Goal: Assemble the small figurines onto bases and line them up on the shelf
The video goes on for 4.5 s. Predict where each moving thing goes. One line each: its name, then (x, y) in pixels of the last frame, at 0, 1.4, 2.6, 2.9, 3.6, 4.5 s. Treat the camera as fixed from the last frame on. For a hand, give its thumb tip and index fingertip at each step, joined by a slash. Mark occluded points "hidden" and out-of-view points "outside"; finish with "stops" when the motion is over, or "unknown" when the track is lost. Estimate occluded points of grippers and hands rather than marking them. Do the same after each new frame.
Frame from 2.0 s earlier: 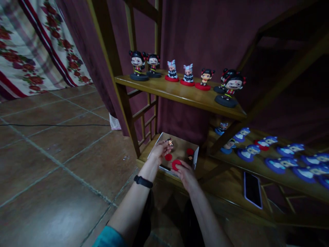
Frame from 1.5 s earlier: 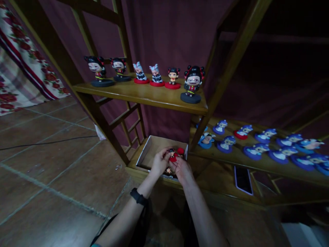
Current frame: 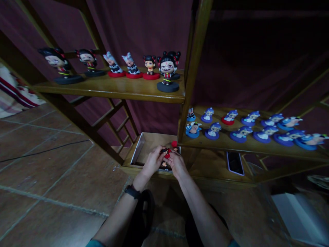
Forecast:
small black-haired figurine: (164, 151) (164, 151) (171, 186) (171, 192) (179, 193) (171, 192)
round red base: (168, 154) (164, 155) hidden hidden (175, 197) (171, 201)
left hand: (167, 155)/(168, 151) (166, 159)/(166, 153) (168, 202)/(179, 189) (168, 208)/(180, 195) (172, 215)/(184, 201) (172, 199)/(170, 192)
right hand: (169, 153)/(168, 150) (167, 153)/(167, 152) (174, 195)/(174, 182) (173, 200)/(173, 186) (181, 199)/(183, 188) (174, 200)/(174, 190)

